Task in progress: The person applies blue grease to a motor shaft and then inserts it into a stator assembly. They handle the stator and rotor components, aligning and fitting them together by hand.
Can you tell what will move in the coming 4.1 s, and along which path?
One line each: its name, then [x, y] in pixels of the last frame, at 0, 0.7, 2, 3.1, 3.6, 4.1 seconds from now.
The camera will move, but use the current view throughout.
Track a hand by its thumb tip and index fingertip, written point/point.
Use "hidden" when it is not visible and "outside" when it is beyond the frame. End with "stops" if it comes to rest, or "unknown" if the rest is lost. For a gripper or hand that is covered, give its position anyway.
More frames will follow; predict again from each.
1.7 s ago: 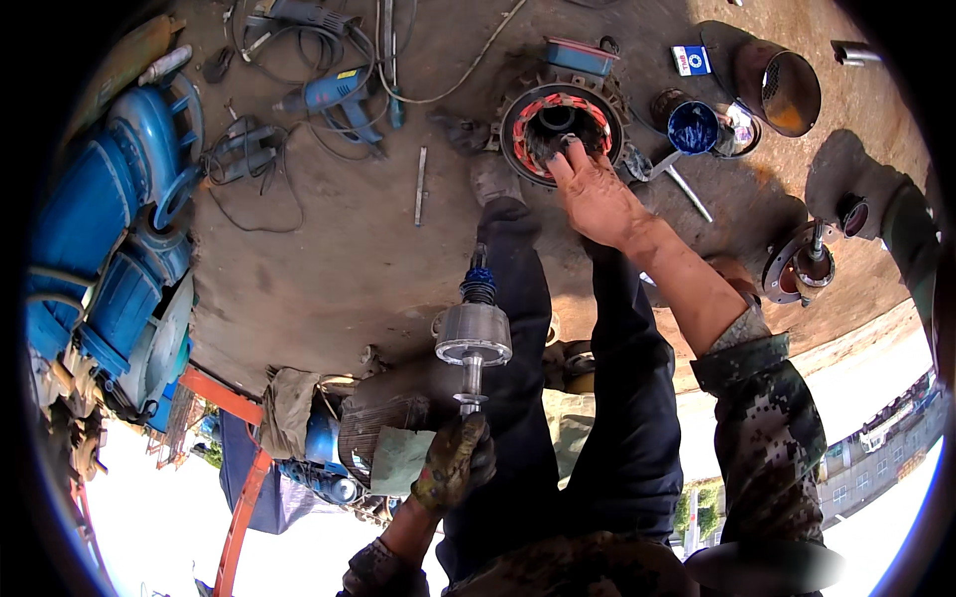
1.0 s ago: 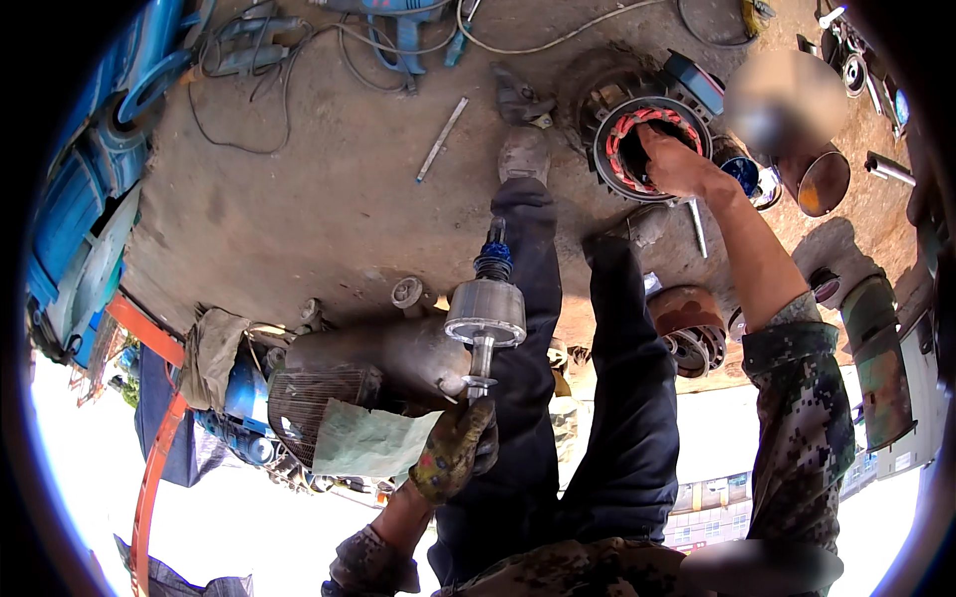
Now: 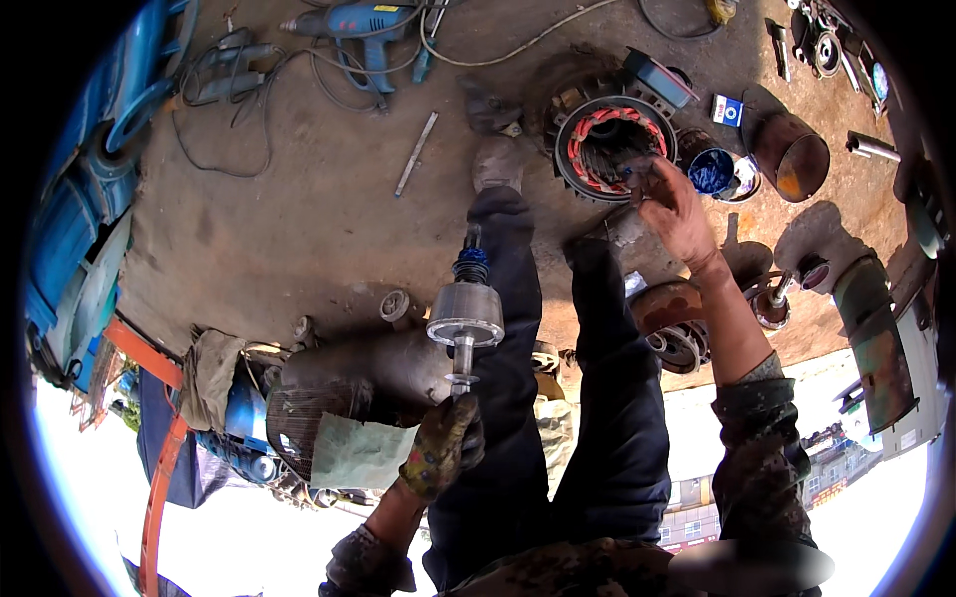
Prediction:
metal rotor with shaft: [466, 313] [473, 306] [489, 307] [539, 332] [549, 328] [560, 317]
left hand: [472, 397]/[470, 422] [461, 392]/[470, 411] [481, 392]/[481, 409] [542, 429]/[544, 439] [553, 416]/[553, 426] [559, 397]/[560, 408]
right hand: [646, 205]/[633, 169] [623, 158]/[605, 160] [632, 141]/[602, 149] [647, 270]/[647, 241] [679, 254]/[672, 227] [671, 261]/[674, 240]

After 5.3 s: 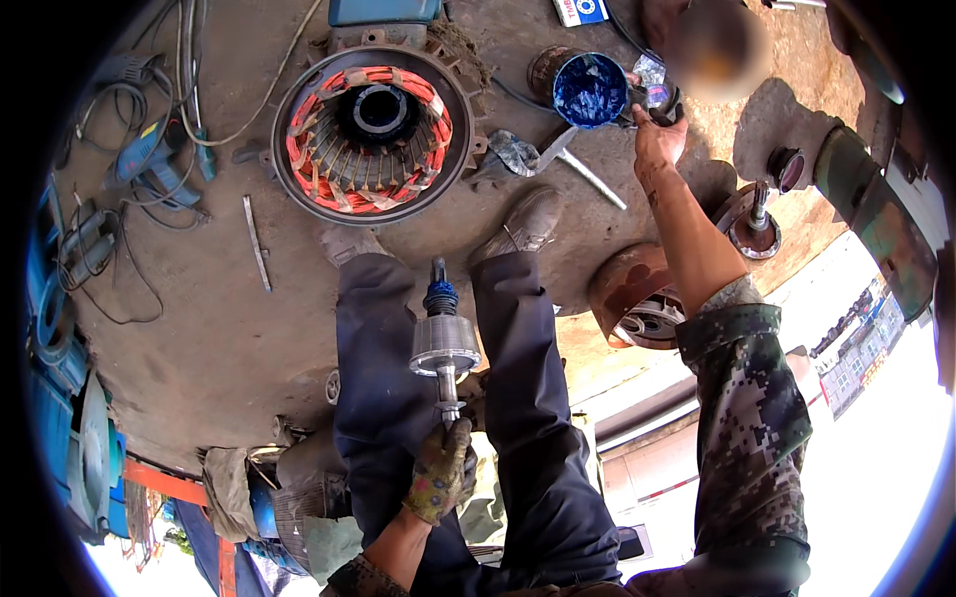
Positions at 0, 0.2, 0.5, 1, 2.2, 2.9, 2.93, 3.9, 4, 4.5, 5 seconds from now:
metal rotor with shaft: [444, 343] [454, 345] [461, 340] [462, 331] [437, 329] [425, 331] [428, 332] [433, 340] [430, 352] [377, 435] [361, 385]
small dark greasy rag: [657, 99] [655, 96] [645, 163] [282, 181] [375, 151] [424, 131] [427, 131] [622, 200] [612, 185] [593, 145] [593, 145]
left hand: [467, 424]/[468, 436] [477, 423]/[477, 435] [486, 417]/[490, 429] [501, 410]/[511, 421] [482, 404]/[499, 422] [475, 400]/[482, 419] [476, 400]/[481, 418] [455, 423]/[468, 434] [455, 443]/[462, 455] [404, 546]/[411, 564] [392, 554]/[404, 581]
right hand: [633, 106]/[667, 105] [643, 108]/[660, 101] [669, 180]/[717, 112] [391, 156]/[364, 150] [411, 136]/[404, 127] [447, 123]/[432, 105] [445, 123]/[430, 102] [621, 191]/[639, 192] [619, 191]/[638, 192] [486, 319]/[489, 309] [478, 285]/[483, 277]

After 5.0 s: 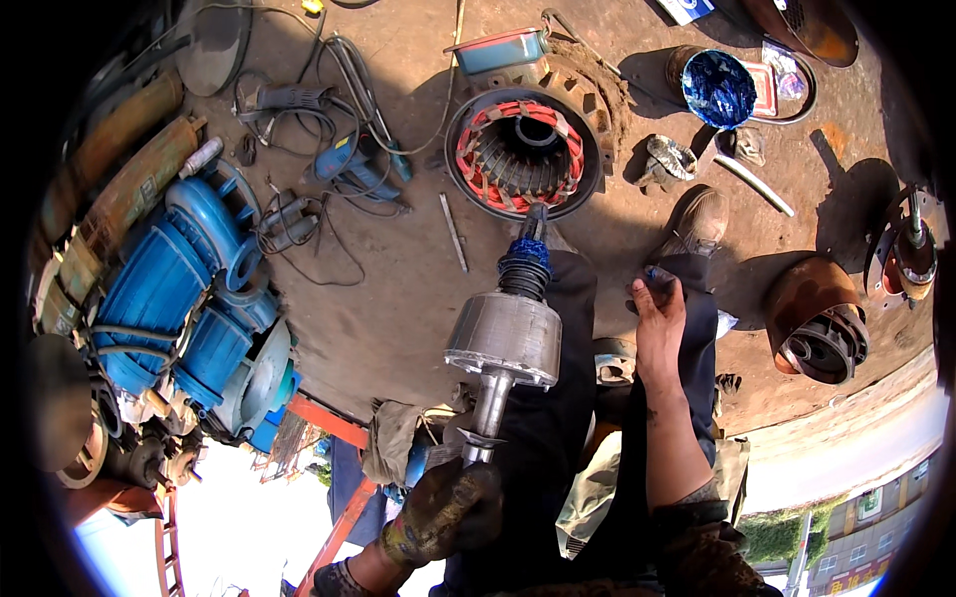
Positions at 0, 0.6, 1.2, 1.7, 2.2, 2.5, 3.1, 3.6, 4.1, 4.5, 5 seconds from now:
metal rotor with shaft: [505, 340] [493, 224] [512, 188] [512, 175] [520, 162] [521, 158] [525, 153] [528, 156] [519, 158] [522, 158] [533, 160]
left hand: [479, 472]/[480, 503] [472, 338]/[475, 379] [493, 260]/[505, 299] [494, 242]/[501, 279] [510, 202]/[512, 232] [520, 192]/[515, 219] [495, 140]/[474, 139] [491, 138]/[481, 142] [487, 138]/[483, 141] [482, 126]/[485, 132] [484, 107]/[473, 114]
right hand: [638, 282]/[645, 276] [637, 275]/[641, 268] [645, 271]/[651, 263] [648, 266]/[651, 261] [648, 267]/[650, 259] [647, 265]/[649, 259] [656, 248]/[657, 244] [680, 233]/[683, 227] [679, 238]/[680, 231] [708, 229]/[712, 221] [673, 258]/[681, 247]

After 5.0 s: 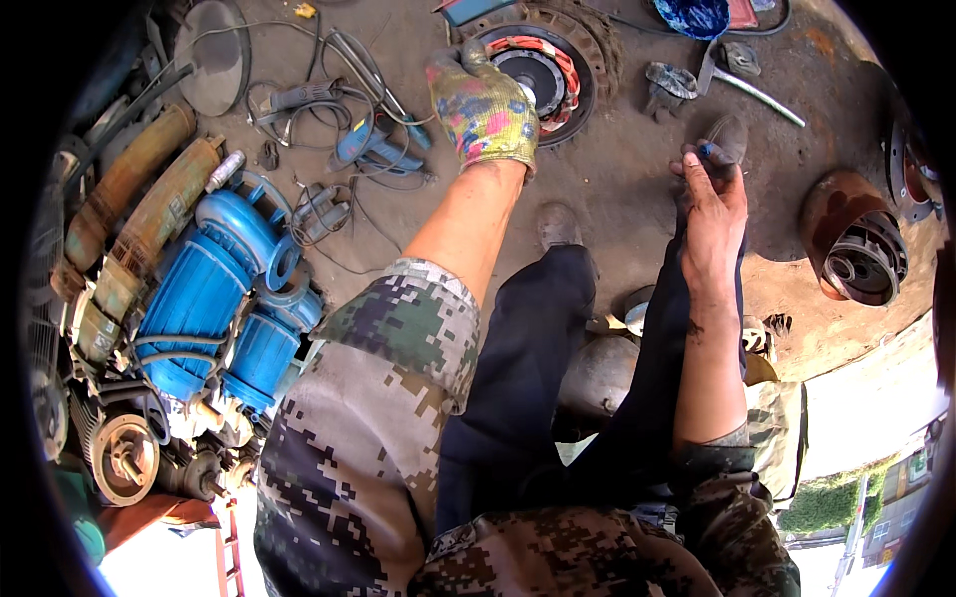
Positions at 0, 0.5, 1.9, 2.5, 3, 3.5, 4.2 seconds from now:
left hand: [473, 43]/[469, 56] [476, 41]/[462, 55] [477, 38]/[473, 59] [461, 40]/[462, 53] [378, 176]/[409, 171] [642, 242]/[624, 236] [600, 250]/[603, 235]
right hand: [689, 156]/[695, 148] [661, 198]/[668, 188] [655, 207]/[663, 197] [642, 205]/[650, 195] [637, 198]/[648, 173] [696, 127]/[710, 97] outside

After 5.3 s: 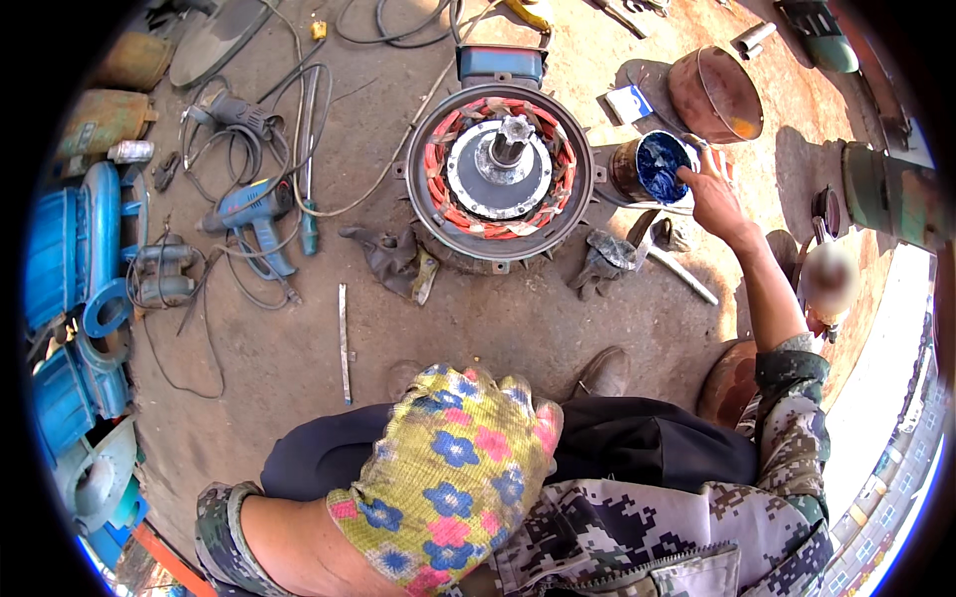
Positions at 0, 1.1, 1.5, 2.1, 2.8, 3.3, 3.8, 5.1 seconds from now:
left hand: [526, 487]/[522, 469] [473, 376]/[471, 350] [486, 372]/[496, 331] [484, 363]/[492, 338] [493, 358]/[487, 343] [490, 362]/[479, 349] [490, 363]/[489, 352] [474, 366]/[472, 350]
right hand: [704, 196]/[683, 180] [575, 175]/[490, 127] [587, 184]/[508, 144] [579, 180]/[512, 130] [655, 139]/[572, 179] [623, 151]/[563, 157] [723, 205]/[695, 166] [652, 174]/[609, 102]

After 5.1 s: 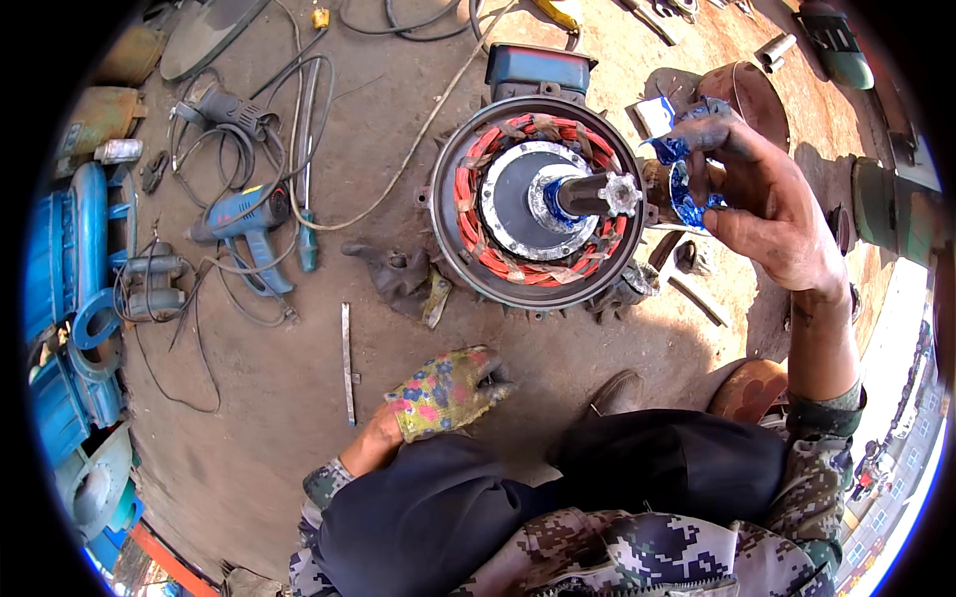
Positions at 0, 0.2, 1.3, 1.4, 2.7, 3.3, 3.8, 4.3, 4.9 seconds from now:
left hand: [493, 395]/[491, 377] [507, 398]/[506, 382] [499, 399]/[499, 382] [499, 395]/[499, 379] [479, 390]/[479, 374] [468, 399]/[468, 391] [468, 397]/[468, 389] [476, 397]/[468, 385] [477, 398]/[466, 383]
right hand: [716, 227]/[678, 138] [705, 214]/[638, 135] [660, 382]/[611, 211] [605, 382]/[583, 213] [626, 386]/[562, 221] [555, 350]/[558, 205] [554, 333]/[599, 196] [638, 350]/[587, 203] [578, 332]/[572, 203]

